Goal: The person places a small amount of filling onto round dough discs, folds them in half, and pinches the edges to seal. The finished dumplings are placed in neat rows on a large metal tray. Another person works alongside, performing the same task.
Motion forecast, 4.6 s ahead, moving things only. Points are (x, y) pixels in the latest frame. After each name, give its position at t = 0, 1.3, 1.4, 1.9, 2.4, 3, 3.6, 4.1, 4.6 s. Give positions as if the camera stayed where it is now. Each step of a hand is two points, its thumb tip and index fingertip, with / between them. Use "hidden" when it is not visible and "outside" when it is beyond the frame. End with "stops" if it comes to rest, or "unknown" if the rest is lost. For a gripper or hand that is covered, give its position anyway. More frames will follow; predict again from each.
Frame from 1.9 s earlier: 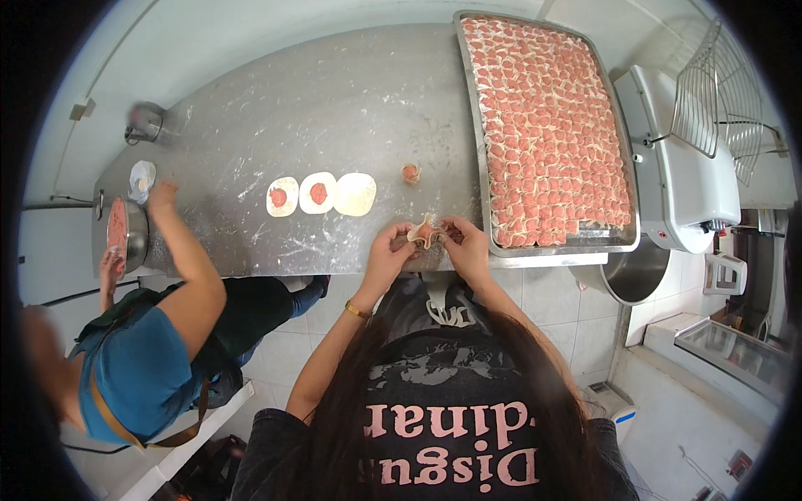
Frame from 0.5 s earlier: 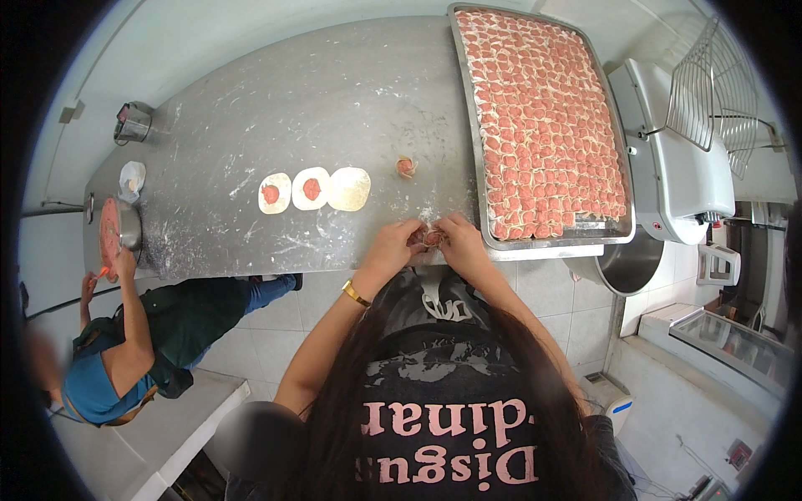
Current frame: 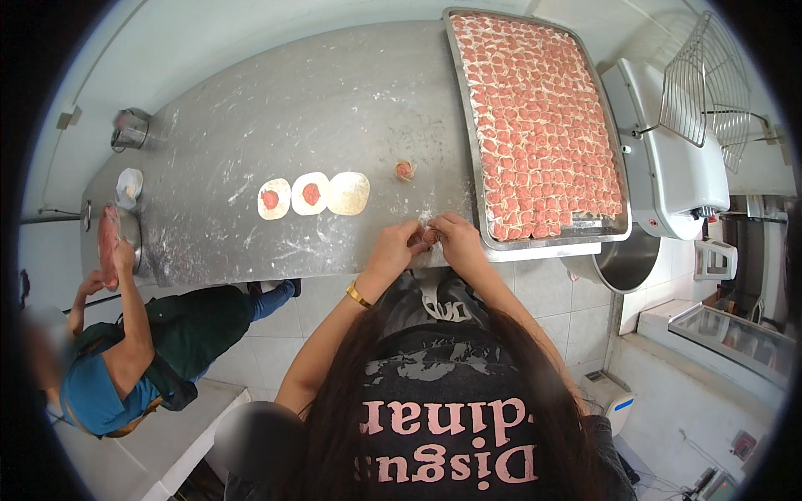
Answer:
open-topped meat dumpling: (429, 235) (590, 223) (591, 224) (576, 221) (568, 221) (567, 219) (564, 215) (565, 214) (572, 211)
left hand: (425, 245)/(420, 235) (491, 227)/(496, 214) (546, 227)/(559, 218) (559, 217)/(577, 207) (557, 214)/(577, 200) (562, 206)/(575, 195) (557, 202)/(573, 190) (541, 198)/(555, 169) (465, 210)/(467, 178)
right hand: (441, 236)/(433, 230) (585, 234)/(589, 215) (589, 234)/(592, 216) (578, 229)/(576, 216) (569, 226)/(567, 224) (563, 226)/(565, 222) (561, 225)/(562, 225) (560, 218)/(564, 217) (568, 223)/(564, 224)

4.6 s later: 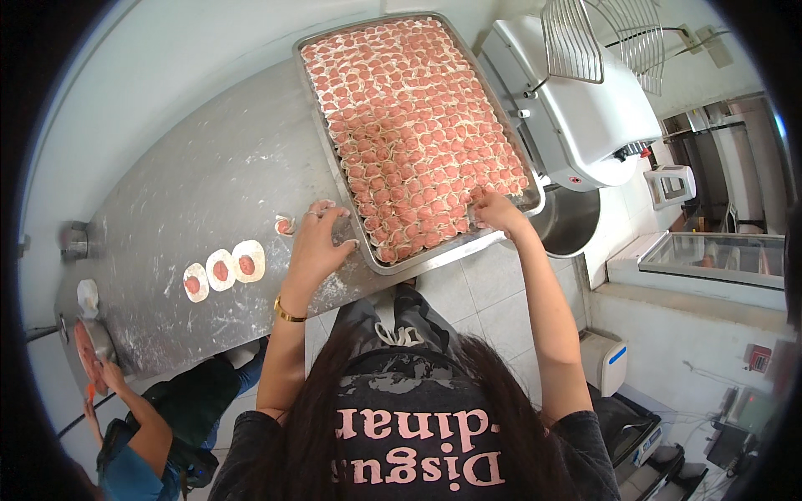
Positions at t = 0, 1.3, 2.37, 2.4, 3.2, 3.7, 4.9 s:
open-topped meat dumpling: (284, 225) (282, 231) (475, 211) (474, 211) (480, 211) (481, 207) hidden
left hand: (350, 244)/(343, 213) (283, 247)/(278, 225) (323, 254)/(325, 235) (323, 256)/(325, 236) (325, 266)/(328, 246) (317, 272)/(318, 252) (261, 285)/(255, 284)
right hand: (474, 214)/(472, 216) (294, 239)/(283, 216) (474, 216)/(475, 201) (474, 215)/(475, 200) (473, 215)/(477, 209) (477, 207)/(478, 208) (267, 258)/(261, 250)

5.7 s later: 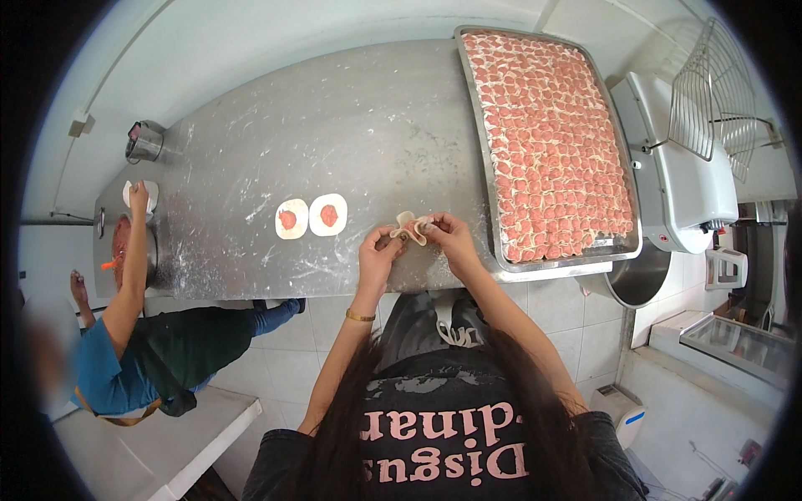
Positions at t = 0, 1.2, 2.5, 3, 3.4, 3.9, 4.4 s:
round dumpling wrapper with meat filling: (410, 228) (441, 244) (442, 240) (586, 238) (632, 254) (616, 242) (599, 241)
left hand: (401, 237)/(400, 231) (439, 257)/(433, 241) (431, 249)/(431, 236) (490, 236)/(508, 224) (582, 245)/(593, 248) (572, 236)/(582, 235) (576, 231)/(583, 230)
right hand: (423, 228)/(420, 220) (460, 242)/(451, 235) (452, 243)/(446, 236) (573, 247)/(577, 227) (619, 261)/(623, 246) (603, 246)/(601, 231) (586, 243)/(586, 237)

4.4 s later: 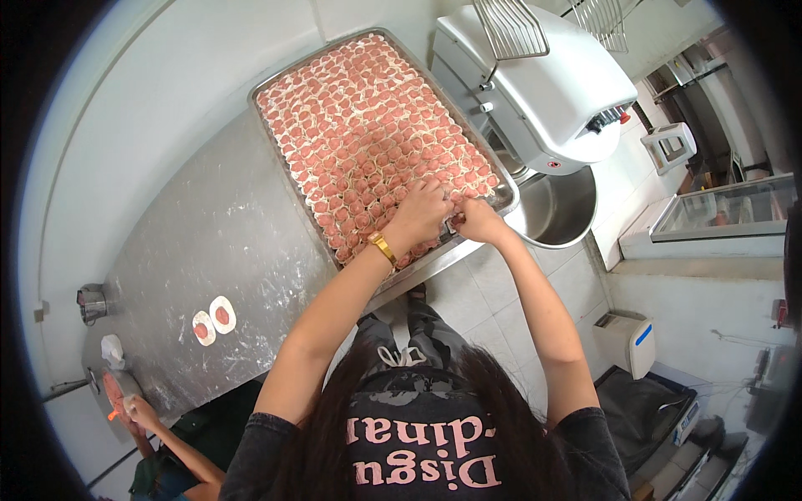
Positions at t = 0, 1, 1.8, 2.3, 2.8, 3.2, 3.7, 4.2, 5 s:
round dumpling wrapper with meat filling: (222, 314) (222, 314) (222, 314) (222, 314) (222, 314) (222, 314) (222, 314) (220, 313) (254, 290)
left hand: (438, 217)/(446, 211) (321, 260)/(318, 245) (307, 294)/(304, 280) (306, 301)/(301, 287) (301, 308)/(296, 293) (276, 317)/(269, 307) (229, 327)/(226, 330) (211, 320)/(214, 314) (244, 298)/(252, 285)
right hand: (456, 222)/(455, 215) (459, 216)/(453, 216) (463, 227)/(451, 216) (460, 223)/(451, 211) (458, 228)/(449, 222) (459, 220)/(458, 216) (471, 209)/(470, 207) (441, 212)/(449, 200) (464, 223)/(455, 219)

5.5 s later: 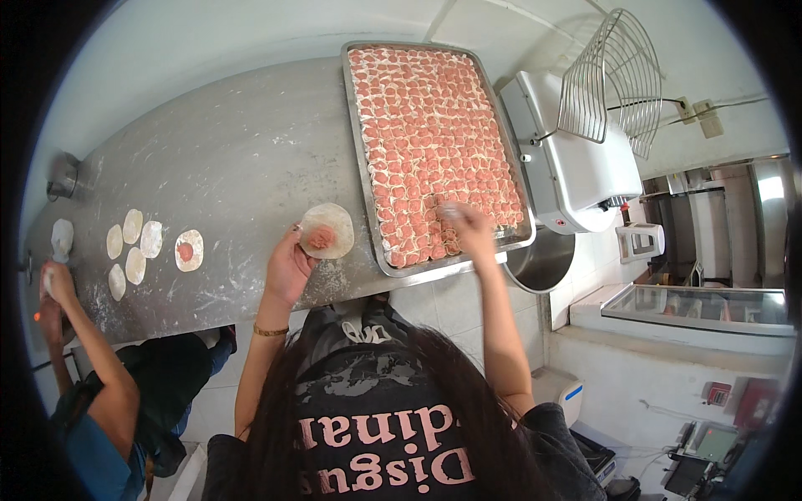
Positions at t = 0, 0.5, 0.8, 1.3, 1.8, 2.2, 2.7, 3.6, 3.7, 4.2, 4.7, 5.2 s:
round dumpling wrapper with meat filling: (325, 232) (317, 250) (316, 251) (314, 242) (322, 250) (326, 259) (327, 261) (326, 255) (327, 254) (323, 253) (485, 231) (488, 231)
left hand: (294, 230)/(310, 220) (299, 256)/(301, 243) (305, 261)/(309, 244) (312, 255)/(307, 251) (321, 264)/(317, 255) (327, 270)/(321, 250) (330, 274)/(320, 261) (329, 264)/(321, 253) (329, 265)/(320, 254) (318, 266)/(318, 252) (320, 252)/(321, 239) (327, 260)/(330, 246)
right hand: (445, 217)/(445, 201) (337, 246)/(335, 244) (333, 255)/(330, 245) (335, 249)/(333, 238) (338, 255)/(334, 235) (349, 258)/(344, 251) (344, 259)/(336, 250) (344, 258)/(335, 247) (346, 257)/(335, 244) (333, 260)/(325, 253) (476, 233)/(483, 221) (482, 235)/(487, 224)

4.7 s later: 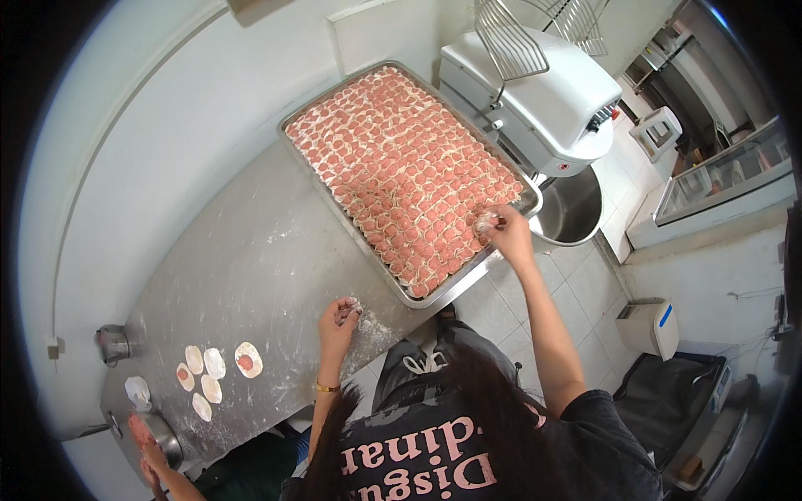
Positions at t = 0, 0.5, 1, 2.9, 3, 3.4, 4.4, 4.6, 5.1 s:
round dumpling wrapper with meat filling: (248, 359) (248, 359) (248, 359) (245, 359) (266, 345) (346, 322) (350, 316) (355, 318) (365, 320)
left hand: (355, 313)/(351, 301) (365, 316)/(361, 304) (371, 319)/(366, 310) (243, 369)/(244, 360) (258, 356)/(259, 340) (330, 327)/(333, 313) (349, 325)/(343, 321) (356, 329)/(349, 321) (368, 327)/(358, 320)
right hand: (482, 227)/(483, 212) (494, 222)/(494, 209) (497, 221)/(494, 210) (410, 276)/(406, 261) (347, 318)/(343, 304) (356, 308)/(354, 305) (370, 317)/(366, 302) (373, 318)/(366, 303) (378, 309)/(369, 301)

